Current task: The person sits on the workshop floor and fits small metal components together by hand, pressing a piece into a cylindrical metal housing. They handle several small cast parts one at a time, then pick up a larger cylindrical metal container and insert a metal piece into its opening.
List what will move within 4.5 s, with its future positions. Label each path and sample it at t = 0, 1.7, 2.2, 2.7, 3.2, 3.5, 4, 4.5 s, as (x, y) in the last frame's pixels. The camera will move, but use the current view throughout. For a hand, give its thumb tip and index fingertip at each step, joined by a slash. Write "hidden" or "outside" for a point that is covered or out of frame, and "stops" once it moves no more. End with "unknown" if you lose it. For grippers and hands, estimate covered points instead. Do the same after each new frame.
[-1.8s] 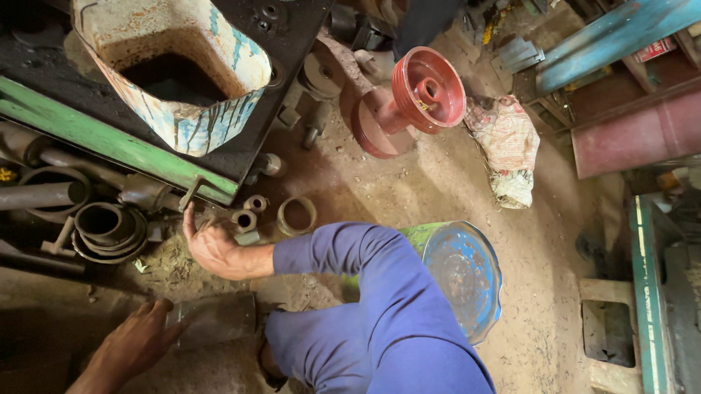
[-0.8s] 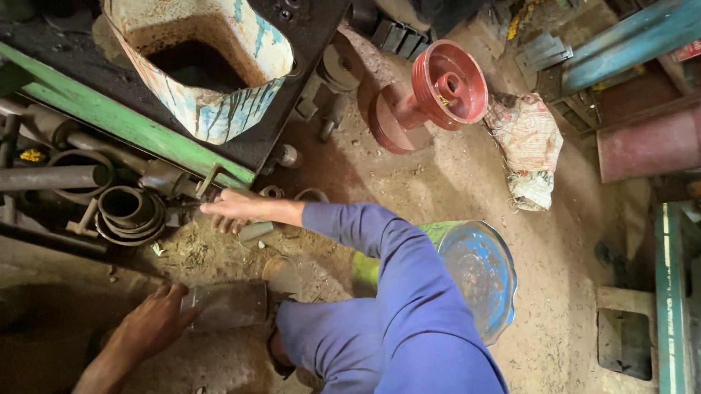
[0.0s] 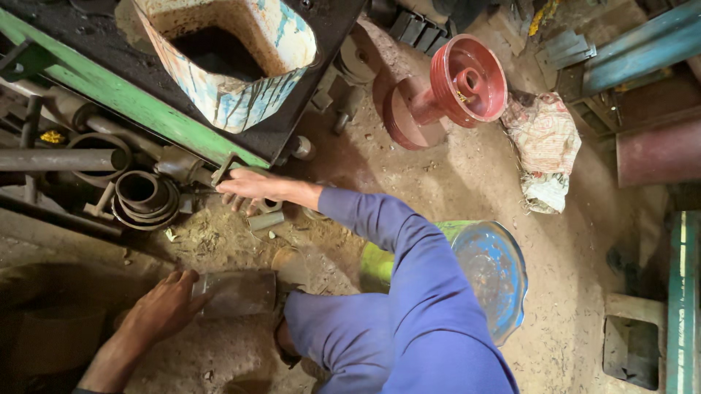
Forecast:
small dark metal piece: (206, 190) (218, 189) (209, 191) (224, 186) (220, 187) (217, 184) hidden hidden
left hand: (209, 295)/(194, 280) outside/(404, 393) (282, 281)/(284, 239) (228, 214)/(208, 175) (226, 208)/(209, 176) (223, 205)/(204, 174) (220, 208)/(208, 171) (217, 210)/(209, 170)
right hand: (214, 188)/(222, 190) (220, 188)/(241, 181) (215, 189)/(235, 183) (224, 190)/(229, 178) (219, 187)/(236, 187) (218, 179)/(230, 177) (231, 173)/(229, 182) (223, 175)/(223, 180)

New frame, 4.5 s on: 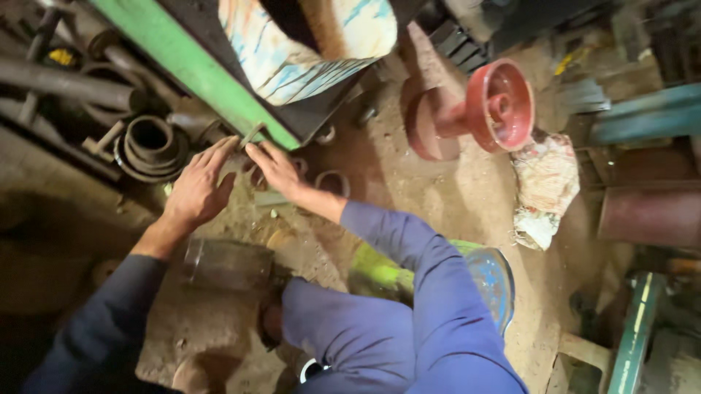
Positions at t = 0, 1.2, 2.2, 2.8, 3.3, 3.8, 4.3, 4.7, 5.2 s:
left hand: (232, 180)/(233, 137) (231, 178)/(232, 137) (238, 179)/(232, 138) (240, 171)/(236, 137) (241, 171)/(233, 140) (249, 142)/(241, 145) (226, 148)/(230, 142) (206, 140)/(210, 134) (230, 138)/(232, 133)
right hand: (245, 145)/(241, 149) (249, 144)/(247, 152) (243, 148)/(242, 149) (236, 153)/(249, 138) (243, 156)/(247, 145) (245, 156)/(246, 149) (232, 139)/(227, 119) (225, 138)/(240, 110) (244, 147)/(246, 145)

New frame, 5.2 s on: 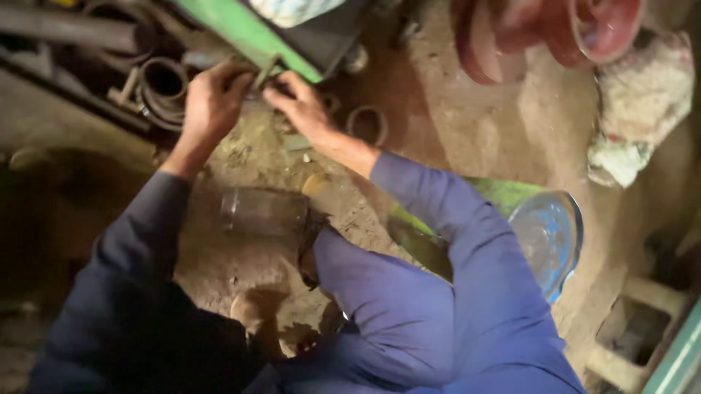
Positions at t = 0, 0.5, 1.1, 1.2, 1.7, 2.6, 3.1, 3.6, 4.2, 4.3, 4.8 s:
left hand: (247, 76)/(249, 69) (249, 79)/(253, 69) (247, 84)/(250, 69) (246, 84)/(250, 67) (244, 84)/(248, 68) (249, 85)/(253, 66) (248, 90)/(252, 67) (252, 92)/(253, 66) (261, 95)/(253, 69) stops
right hand: (264, 85)/(268, 82) (263, 76)/(278, 72) (250, 70)/(267, 58) (254, 72)/(265, 60) (262, 69)/(263, 71) (275, 70)/(271, 83) (278, 76)/(272, 90) (270, 84)/(275, 85) (276, 67)/(274, 80) (274, 69)/(270, 84) (273, 86)/(271, 81)

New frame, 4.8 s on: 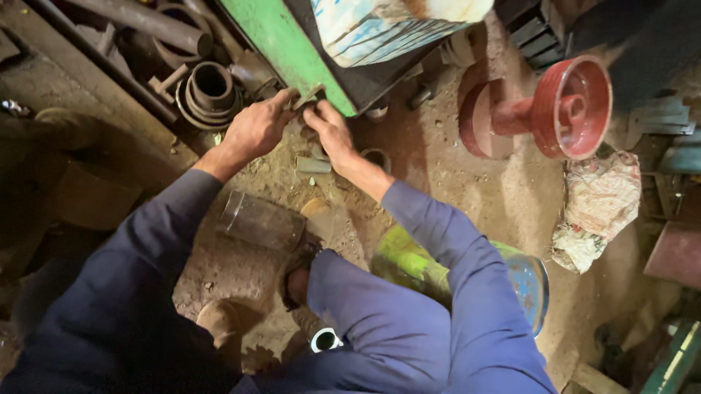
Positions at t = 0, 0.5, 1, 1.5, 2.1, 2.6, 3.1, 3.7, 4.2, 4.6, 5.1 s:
left hand: (292, 114)/(293, 91) (289, 115)/(295, 92) (285, 118)/(284, 91) (290, 99)/(291, 88) (295, 94)/(294, 90) (295, 95)/(292, 90) (291, 94)/(292, 84) (293, 94)/(295, 93) (292, 96)/(298, 88) (293, 91)/(293, 94) (294, 89)/(291, 92)

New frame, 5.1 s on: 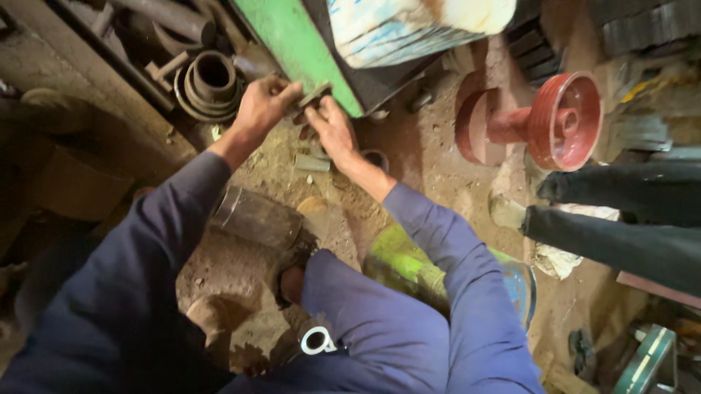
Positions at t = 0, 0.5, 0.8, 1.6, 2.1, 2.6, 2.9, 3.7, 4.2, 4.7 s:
small dark metal piece: (301, 107) (301, 107) (302, 103) (306, 127) (271, 158) (261, 177) hidden hidden hidden hidden
green metal drum with blue top: (438, 278) (438, 278) (438, 278) (438, 278) (438, 278) (438, 278) (438, 278) (459, 290) (468, 284) (470, 276)
left hand: (298, 85)/(294, 87) (301, 89)/(301, 86) (296, 98)/(303, 81) (299, 125)/(295, 96) (260, 186)/(269, 154) (254, 193)/(257, 174) (244, 204)/(242, 189) (243, 231)/(252, 203) (252, 226)/(265, 201) (269, 217)/(278, 193)
right hand: (304, 105)/(302, 100) (304, 105)/(300, 101) (308, 107)/(301, 104) (311, 131)/(304, 128) (264, 167)/(253, 163) (257, 186)/(248, 172) (313, 179)/(319, 164) (485, 303)/(513, 253) (489, 299)/(500, 255) (491, 300)/(500, 255)

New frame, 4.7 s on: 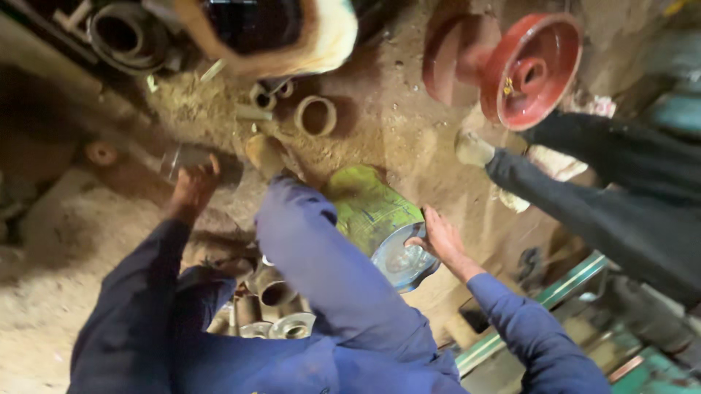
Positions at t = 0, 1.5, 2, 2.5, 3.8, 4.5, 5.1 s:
green metal drum with blue top: (383, 228) (366, 238) stops
right hand: (404, 244)/(424, 207) (337, 100)/(334, 83) (464, 102)/(440, 81) (507, 154)/(523, 117) (288, 68)/(285, 53) (322, 68)/(327, 37) (288, 59)/(308, 39)

